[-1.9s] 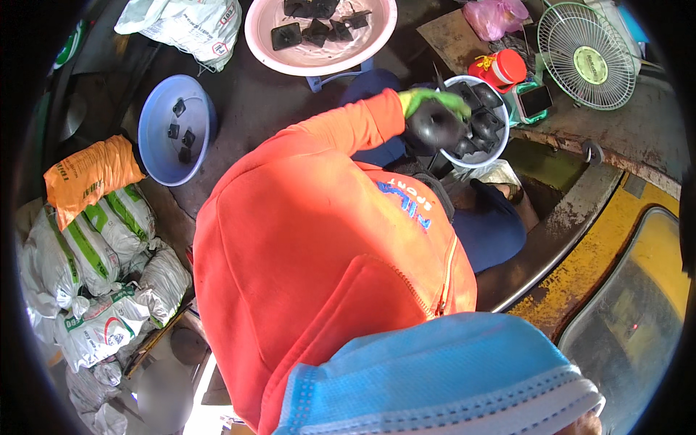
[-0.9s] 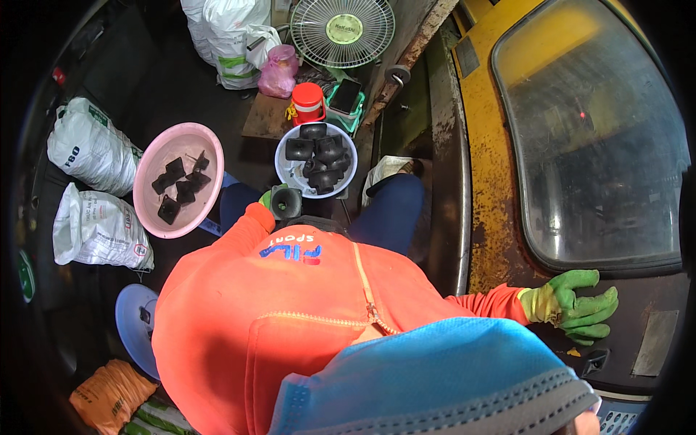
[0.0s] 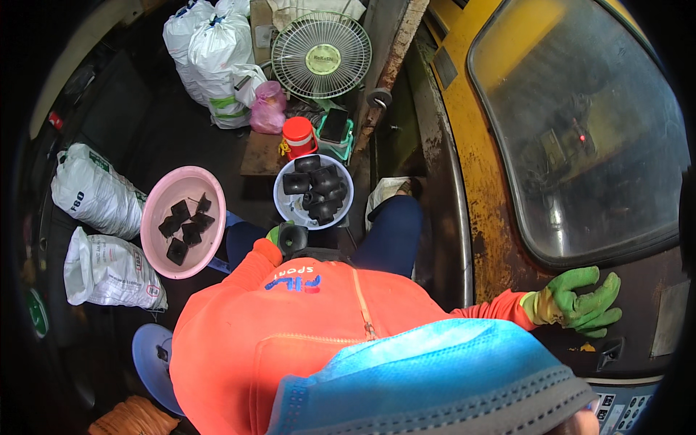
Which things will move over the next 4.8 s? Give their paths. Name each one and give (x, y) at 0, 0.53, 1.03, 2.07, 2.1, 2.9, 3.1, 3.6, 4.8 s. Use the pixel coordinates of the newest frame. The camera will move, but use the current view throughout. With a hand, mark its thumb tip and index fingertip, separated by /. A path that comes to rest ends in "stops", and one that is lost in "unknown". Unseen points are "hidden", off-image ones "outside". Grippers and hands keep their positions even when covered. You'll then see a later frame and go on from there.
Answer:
black square plastic speaker horn: (293, 238) (291, 237) (291, 237) (337, 213) (337, 215) (295, 176) (302, 175) (303, 174) (312, 184)
left hand: (299, 237)/(301, 236) (295, 236)/(298, 237) (294, 232)/(297, 236) (340, 205)/(346, 191) (345, 203)/(351, 190) (313, 182)/(303, 165) (313, 182)/(304, 160) (298, 170)/(280, 148) (311, 180)/(290, 153)
right hand: (606, 270)/(615, 275) (601, 274)/(610, 273) (599, 274)/(609, 272) (384, 177)/(383, 162) (365, 175)/(363, 162) (377, 171)/(349, 175) (370, 177)/(344, 181) (366, 181)/(341, 183) (344, 198)/(343, 190)

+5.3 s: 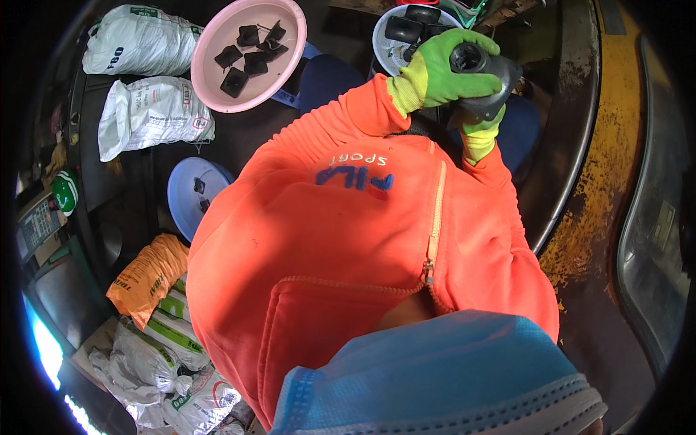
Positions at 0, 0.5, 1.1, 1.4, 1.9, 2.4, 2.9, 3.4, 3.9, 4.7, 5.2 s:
black square plastic speaker horn: (485, 78) (486, 91) (460, 116) (494, 74) (491, 88) (471, 108) (493, 79) (501, 75) (415, 9) (494, 71) (493, 72)
left hand: (495, 91)/(496, 53) (493, 102)/(501, 77) (449, 125)/(489, 123) (496, 101)/(509, 48) (492, 109)/(509, 75) (465, 131)/(498, 114) (501, 103)/(510, 62) (509, 98)/(511, 53) (459, 25)/outside (503, 96)/(499, 46) (503, 97)/(505, 58)
right hand: (454, 87)/(470, 66) (451, 95)/(460, 68) (426, 127)/(436, 80) (473, 83)/(488, 60) (457, 101)/(472, 68) (460, 109)/(455, 80) (463, 80)/(479, 60) (471, 81)/(487, 59) (520, 69)/(501, 62) (463, 83)/(475, 62) (450, 84)/(468, 53)

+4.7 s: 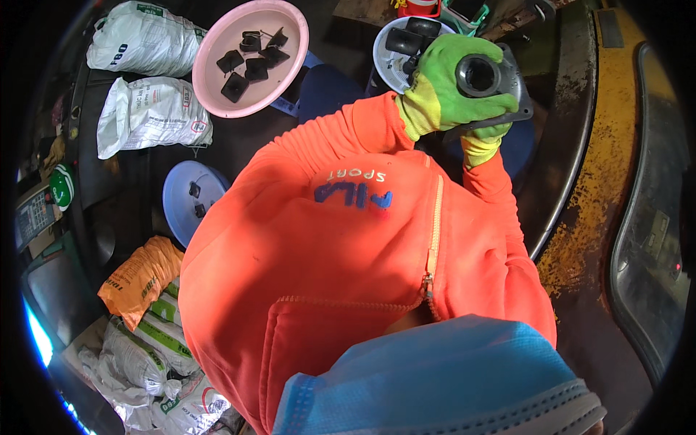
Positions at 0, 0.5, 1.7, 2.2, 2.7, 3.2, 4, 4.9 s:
black square plastic speaker horn: (492, 85) (490, 86) (484, 97) (459, 134) (429, 35) (455, 71) (434, 61) (480, 66)
small trimming knife with dark handle: hidden hidden hidden hidden (499, 98) (485, 95) (460, 91) hidden
left hand: (500, 109)/(497, 61) (499, 110)/(503, 72) (485, 117)/(502, 86) (451, 153)/(491, 141) (437, 29)/(456, 30) (440, 38)/(467, 39) (431, 35)/(454, 23) (457, 55)/(473, 29)
right hand: (461, 96)/(473, 76) (448, 97)/(467, 66) (456, 112)/(467, 81) (447, 132)/(439, 104) (504, 68)/(505, 54) (487, 71)/(477, 55) (464, 102)/(464, 56) (484, 73)/(488, 55)

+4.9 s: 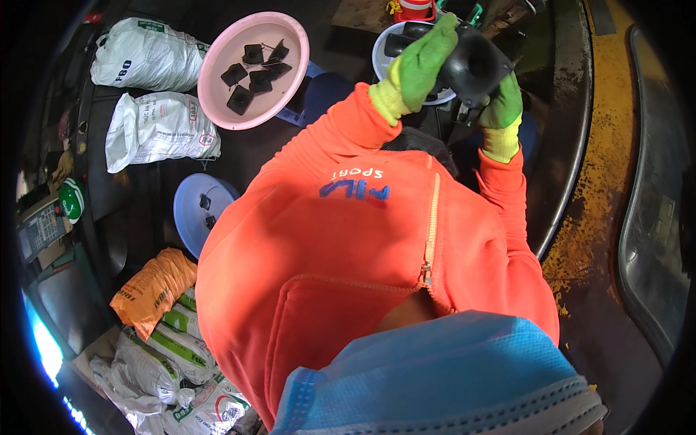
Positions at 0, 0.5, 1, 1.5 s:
black square plastic speaker horn: (474, 65) (471, 69) (479, 70) (452, 63)
left hand: (451, 56)/(463, 29) (437, 61)/(451, 47) (449, 54)/(453, 25) (471, 86)/(474, 48)
right hand: (480, 72)/(482, 53) (489, 81)/(477, 67) (494, 89)/(485, 81) (509, 96)/(492, 82)

